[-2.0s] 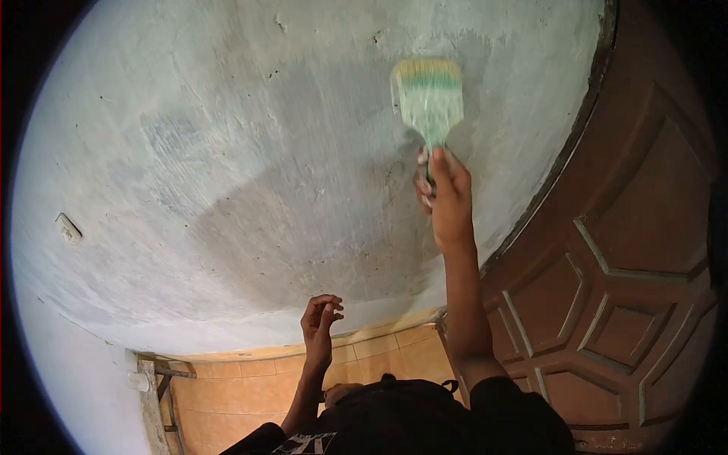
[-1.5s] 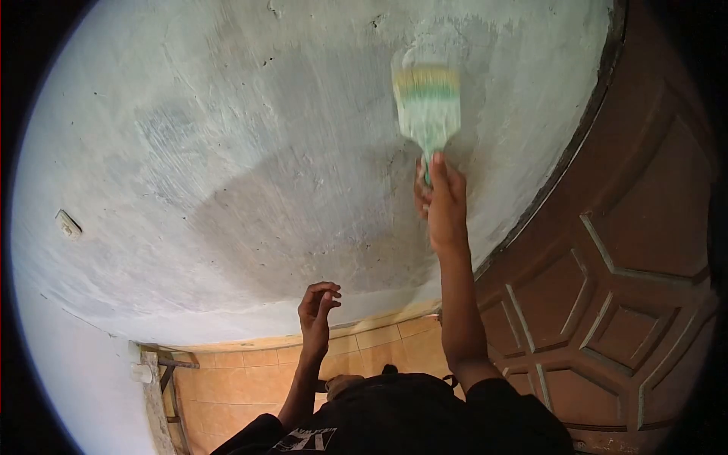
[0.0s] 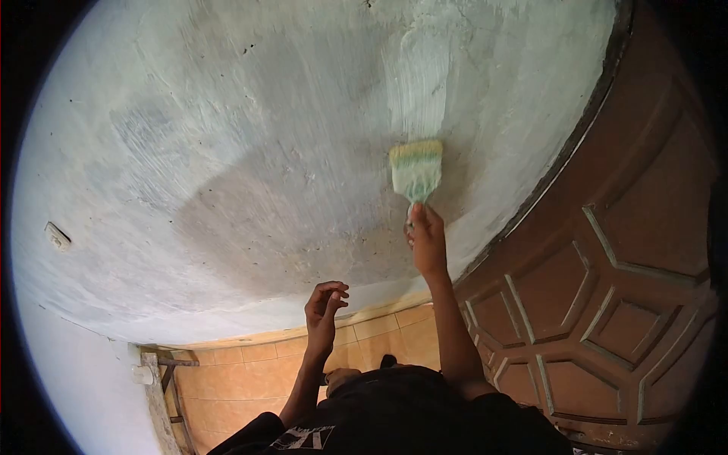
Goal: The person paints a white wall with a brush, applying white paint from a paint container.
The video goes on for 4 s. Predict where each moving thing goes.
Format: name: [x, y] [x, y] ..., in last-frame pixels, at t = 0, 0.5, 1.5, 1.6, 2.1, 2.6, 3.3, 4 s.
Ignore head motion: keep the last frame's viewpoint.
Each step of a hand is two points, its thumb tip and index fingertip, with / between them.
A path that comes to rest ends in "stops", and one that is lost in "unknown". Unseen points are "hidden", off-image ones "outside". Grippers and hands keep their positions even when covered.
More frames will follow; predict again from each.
wide green paint brush: [416, 177] [416, 126] [416, 121] [414, 137] [409, 167] [410, 173] [412, 207] [407, 225]
left hand: [339, 293]/[343, 287] [344, 297]/[348, 290] [333, 301]/[338, 295] [339, 305]/[342, 298] [334, 310]/[337, 302] [344, 312]/[346, 301] [334, 308]/[339, 301] [341, 302]/[345, 293]
right hand: [418, 204]/[412, 224] [420, 156]/[408, 179] [421, 159]/[408, 185] [417, 168]/[406, 194] [412, 195]/[404, 218] [411, 198]/[403, 222] [414, 223]/[407, 247] [411, 243]/[407, 265]

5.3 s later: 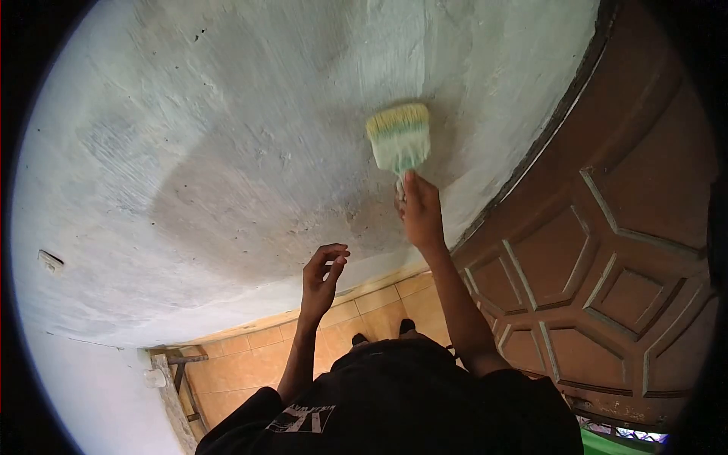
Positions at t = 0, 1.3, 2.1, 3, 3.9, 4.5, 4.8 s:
wide green paint brush: [400, 143] [406, 168] [399, 187] [405, 214] [402, 214] [396, 152] [400, 228]
left hand: [342, 259]/[345, 249] [346, 264]/[347, 255] [343, 257]/[343, 244] [356, 263]/[360, 256] [357, 262]/[363, 257] [362, 262]/[366, 254] [347, 271]/[350, 263]
right hand: [409, 171]/[406, 200] [413, 192]/[408, 216] [401, 202]/[399, 221] [409, 232]/[408, 252] [404, 225]/[406, 245] [402, 177]/[401, 202] [404, 242]/[406, 258]

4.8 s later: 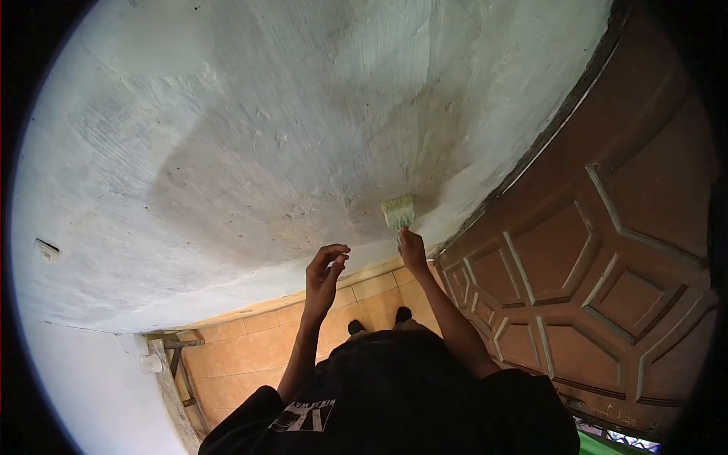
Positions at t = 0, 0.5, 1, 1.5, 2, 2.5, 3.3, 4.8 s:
wide green paint brush: [399, 215] [403, 185] [455, 171] [466, 13] [464, 69] [457, 86] [466, 23] [461, 98]
left hand: [343, 258]/[346, 249] [351, 256]/[353, 248] [359, 253]/[363, 246] [365, 254]/[368, 245] [376, 249]/[379, 241] [381, 249]/[384, 241] [391, 213]/[393, 202] [374, 201]/[367, 171]
right hand: [403, 229]/[404, 246] [404, 199]/[403, 218] [455, 198]/[440, 207] [486, 51]/[464, 70] [475, 106]/[454, 132] [468, 113]/[451, 139] [478, 61]/[457, 90] [470, 127]/[454, 156]

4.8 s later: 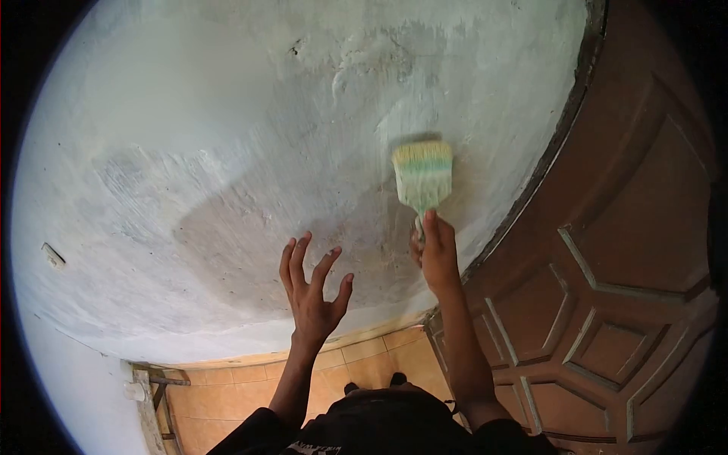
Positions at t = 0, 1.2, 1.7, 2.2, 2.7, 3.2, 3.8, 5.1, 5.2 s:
wide green paint brush: [423, 182] [407, 189] [410, 188] [400, 214] [409, 227] [410, 231] [409, 210] [408, 256] [407, 269]
left hand: [343, 276]/[335, 251] [365, 238]/[344, 217] [371, 254]/[354, 225] [368, 269]/[351, 241] [365, 289]/[348, 261] [374, 293]/[358, 264] [373, 299]/[357, 268] unknown
right hand: [430, 209]/[416, 236] [412, 211]/[408, 235] [417, 211]/[414, 237] [405, 241]/[405, 262] [412, 250]/[411, 272] [416, 251]/[412, 276] [415, 235]/[413, 259] [410, 263]/[407, 284] [412, 281]/[411, 301]

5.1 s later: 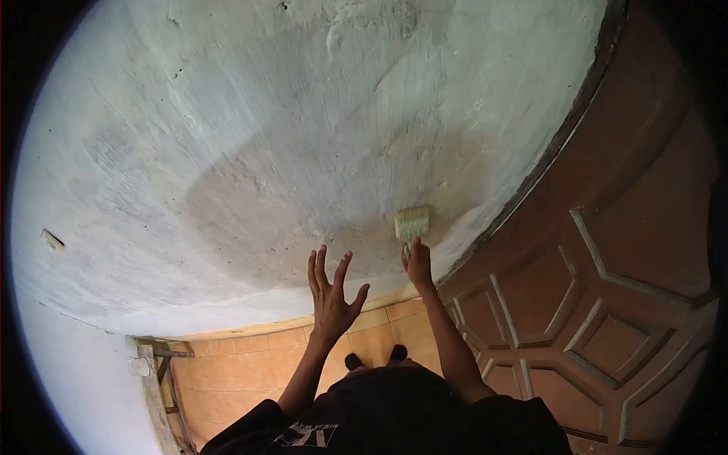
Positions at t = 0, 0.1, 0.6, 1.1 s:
wide green paint brush: [412, 226] [410, 240] [427, 206] [423, 173]
right hand: [414, 235]/[410, 256] [415, 253]/[413, 274] [431, 220]/[425, 242] [428, 197]/[419, 220]

